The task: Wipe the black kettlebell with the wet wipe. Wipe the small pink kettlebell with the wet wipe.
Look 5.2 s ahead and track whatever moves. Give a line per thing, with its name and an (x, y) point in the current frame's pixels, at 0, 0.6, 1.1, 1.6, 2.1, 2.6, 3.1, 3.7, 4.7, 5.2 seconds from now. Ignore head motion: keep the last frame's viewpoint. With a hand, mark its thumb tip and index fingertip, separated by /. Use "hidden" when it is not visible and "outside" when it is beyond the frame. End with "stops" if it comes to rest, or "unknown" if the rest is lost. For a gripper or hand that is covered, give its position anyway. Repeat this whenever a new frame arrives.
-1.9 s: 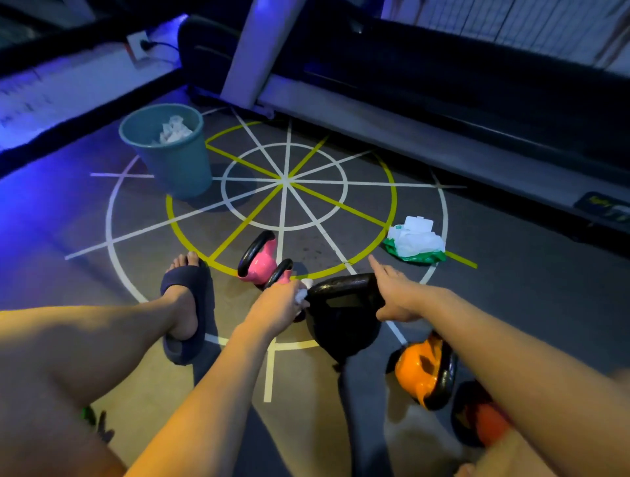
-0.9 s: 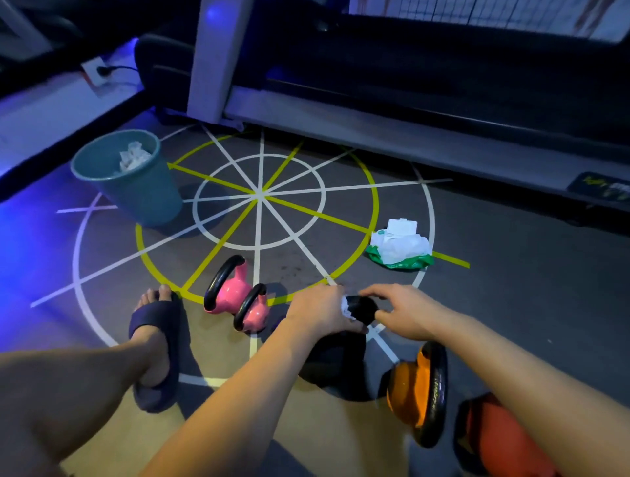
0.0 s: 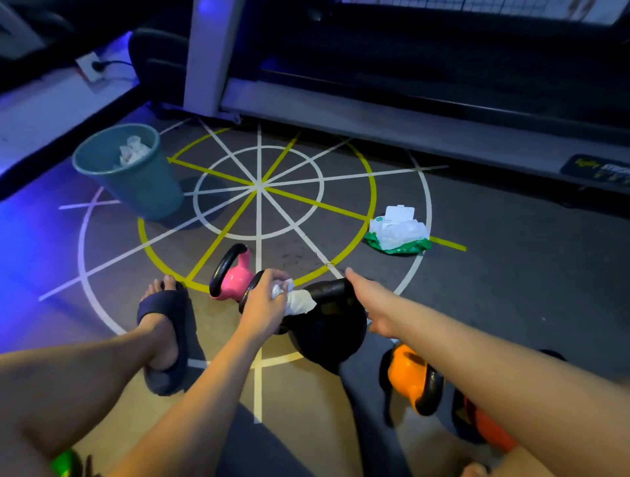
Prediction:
black kettlebell: (328, 322) (337, 320) (348, 324) (347, 330) (342, 331) (342, 331) (342, 331) (342, 331) (342, 331) hidden
white wet wipe: (295, 299) (322, 298) (335, 333) (332, 341) (302, 313) (270, 278) (321, 296) (396, 232) (570, 19) (567, 83)
small pink kettlebell: (251, 293) (251, 293) (251, 293) (251, 293) (251, 293) (251, 293) (263, 294) (305, 217) (498, 79) (412, 83)
left hand: (285, 285)/(290, 285) (305, 278)/(312, 284) (334, 314)/(338, 317) (336, 314)/(330, 332) (281, 282)/(297, 295) (248, 261)/(251, 277) (276, 300)/(269, 310) (309, 194)/(306, 202) (474, 30)/(444, 83) (418, 41)/(433, 72)
right hand: (347, 267)/(350, 289) (331, 267)/(343, 280) (328, 283)/(357, 252) (332, 286)/(344, 282) (307, 282)/(307, 258) (280, 281)/(282, 279) (309, 254)/(310, 257) (396, 197)/(379, 217) (577, 13)/(547, 67) outside/(518, 9)

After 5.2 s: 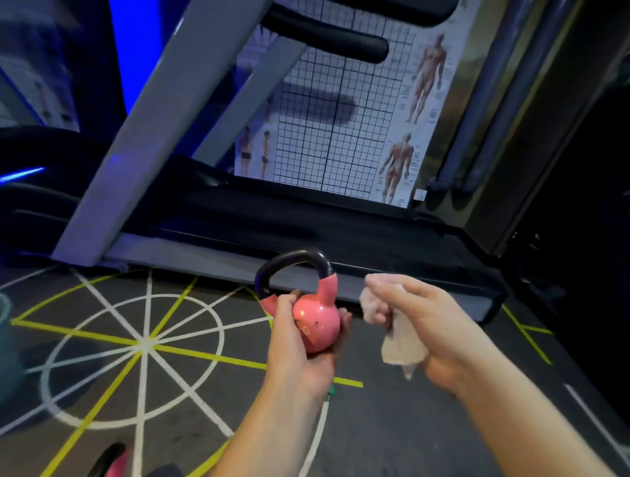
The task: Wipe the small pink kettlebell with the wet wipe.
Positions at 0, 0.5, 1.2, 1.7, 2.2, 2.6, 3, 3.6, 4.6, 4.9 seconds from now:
white wet wipe: (397, 334) (355, 327) (404, 293) (405, 266) (421, 280) (426, 271) (429, 270) (402, 273) (384, 284) (379, 274)
small pink kettlebell: (308, 309) (327, 338) (375, 288) (377, 264) (406, 258) (401, 267) (394, 268) (371, 277) (353, 289) (348, 279)
left hand: (309, 285)/(320, 297) (327, 314)/(338, 319) (371, 264)/(378, 272) (380, 242)/(385, 249) (413, 244)/(396, 250) (404, 252)/(392, 258) (396, 260)/(379, 259) (378, 264)/(362, 269) (360, 301)/(351, 280) (354, 291)/(344, 270)
right hand: (367, 285)/(363, 284) (373, 317)/(360, 283) (425, 272)/(412, 261) (422, 255)/(406, 250) (442, 267)/(425, 278) (438, 269)/(425, 284) (441, 260)/(428, 250) (423, 254)/(399, 268) (395, 276)/(379, 274) (391, 264)/(375, 274)

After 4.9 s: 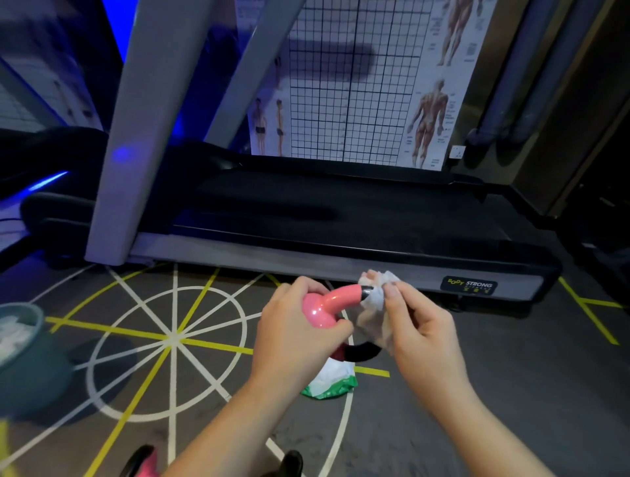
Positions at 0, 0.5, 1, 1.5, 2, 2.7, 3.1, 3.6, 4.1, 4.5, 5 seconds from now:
white wet wipe: (376, 305) (368, 287) (366, 299) (364, 309) (360, 314) (353, 317) (352, 317) (367, 291) (349, 285) (407, 305) (382, 301)
small pink kettlebell: (335, 315) (346, 307) (344, 313) (333, 310) (333, 315) (337, 319) (339, 322) (317, 290) (318, 279) (340, 288) (346, 298)
left hand: (347, 324)/(333, 299) (374, 317)/(340, 259) (365, 316)/(336, 264) (359, 313)/(322, 275) (356, 320)/(324, 279) (351, 320)/(335, 279) (357, 328)/(342, 271) (333, 284)/(299, 262) (324, 262)/(311, 260) (341, 274)/(342, 278) (351, 285)/(345, 276)
right hand: (391, 291)/(371, 305) (379, 283)/(367, 274) (379, 290)/(368, 301) (381, 297)/(368, 305) (375, 298)/(365, 299) (363, 308)/(353, 299) (365, 308)/(352, 303) (393, 274)/(380, 259) (361, 290)/(350, 274) (400, 291)/(387, 285) (378, 322)/(364, 314)

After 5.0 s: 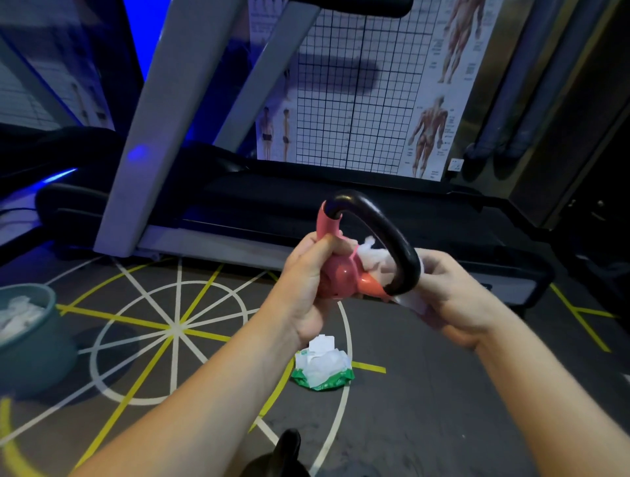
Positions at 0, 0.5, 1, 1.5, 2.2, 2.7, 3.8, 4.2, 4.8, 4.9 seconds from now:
white wet wipe: (382, 263) (367, 273) (370, 294) (356, 277) (366, 279) (375, 289) (361, 291) (354, 289) (341, 278) (346, 284)
small pink kettlebell: (350, 260) (342, 268) (345, 286) (333, 273) (341, 275) (348, 296) (335, 291) (334, 266) (345, 274) (347, 279)
left hand: (355, 247)/(350, 241) (347, 251)/(352, 260) (353, 276)/(351, 278) (339, 259)/(343, 268) (350, 257)/(350, 264) (362, 283)/(348, 269) (345, 281)/(330, 252) (343, 253)/(342, 257) (347, 245)/(377, 268) (356, 253)/(379, 267)
right hand: (378, 280)/(365, 276) (380, 273)/(358, 281) (375, 296)/(378, 313) (374, 276)/(355, 280) (386, 274)/(368, 280) (386, 288)/(370, 295) (373, 254)/(370, 287) (386, 239)/(344, 269) (377, 268)/(361, 265) (383, 275)/(367, 273)

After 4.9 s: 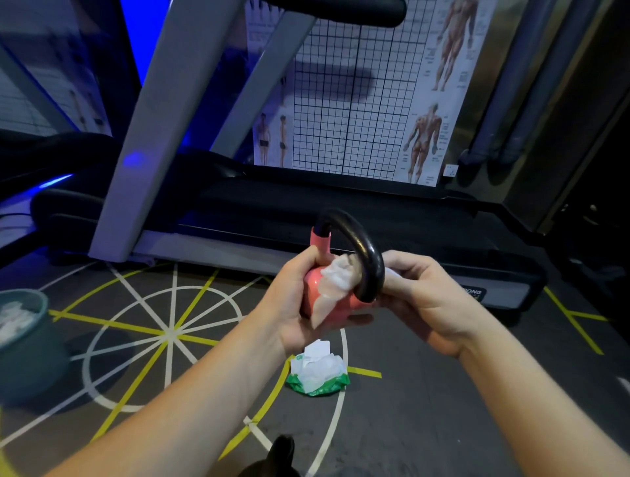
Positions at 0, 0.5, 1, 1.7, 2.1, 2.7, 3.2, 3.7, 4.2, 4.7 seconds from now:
white wet wipe: (335, 285) (359, 303) (365, 300) (358, 285) (335, 250) (338, 257) (396, 258) (389, 267) (373, 280) (358, 293)
small pink kettlebell: (337, 281) (341, 307) (344, 334) (307, 272) (301, 260) (317, 266) (348, 269) (350, 285) (337, 318) (320, 306)
left hand: (346, 255)/(368, 269) (357, 289)/(344, 289) (359, 336)/(350, 303) (309, 252)/(301, 261) (302, 243)/(306, 250) (318, 244)/(321, 252) (347, 254)/(339, 257) (364, 279)/(348, 268) (351, 329)/(342, 276) (332, 298)/(308, 258)
right hand: (371, 276)/(355, 275) (373, 286)/(355, 282) (358, 305)/(353, 296) (375, 263)/(374, 280) (356, 239)/(328, 263) (328, 262)/(331, 262) (372, 242)/(373, 247) (368, 275)/(367, 259) (361, 312)/(336, 249) (345, 301)/(346, 273)

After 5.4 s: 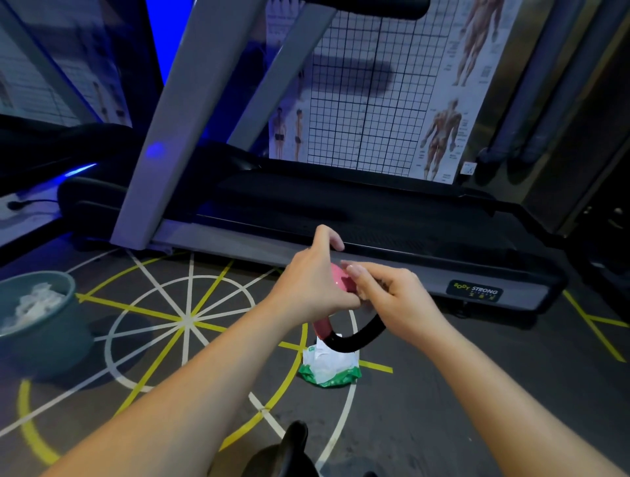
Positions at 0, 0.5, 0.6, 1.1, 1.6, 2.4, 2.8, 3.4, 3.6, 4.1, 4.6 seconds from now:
white wet wipe: (381, 270) (382, 261) (381, 257) (367, 254) (338, 267) (213, 377) (219, 434) (216, 459) (216, 449) (190, 446) (202, 416)
small pink kettlebell: (343, 300) (332, 249) (334, 249) (332, 248) (276, 304) (202, 418) (205, 456) (203, 461) (201, 465) (185, 468) (190, 456)
larger pink kettlebell: (142, 447) (142, 447) (142, 447) (142, 447) (142, 447) (142, 447) (142, 447) (142, 447) (142, 447) (145, 453) (159, 449)
left hand: (358, 297)/(340, 249) (337, 233)/(303, 223) (334, 230)/(304, 230) (331, 231)/(322, 242) (272, 288)/(260, 295) (174, 388)/(140, 366) (145, 420)/(148, 413) (138, 422)/(164, 392) (127, 445)/(153, 424) (115, 465)/(114, 460) (126, 433)/(135, 449)
right hand: (352, 267)/(340, 281) (382, 247)/(380, 232) (382, 245)/(387, 228) (355, 252)/(351, 287) (327, 274)/(334, 285) (212, 374)/(196, 399) (213, 426)/(202, 449) (248, 476)/(229, 458) (214, 443)/(209, 454) (191, 443)/(187, 452) (204, 406)/(199, 410)

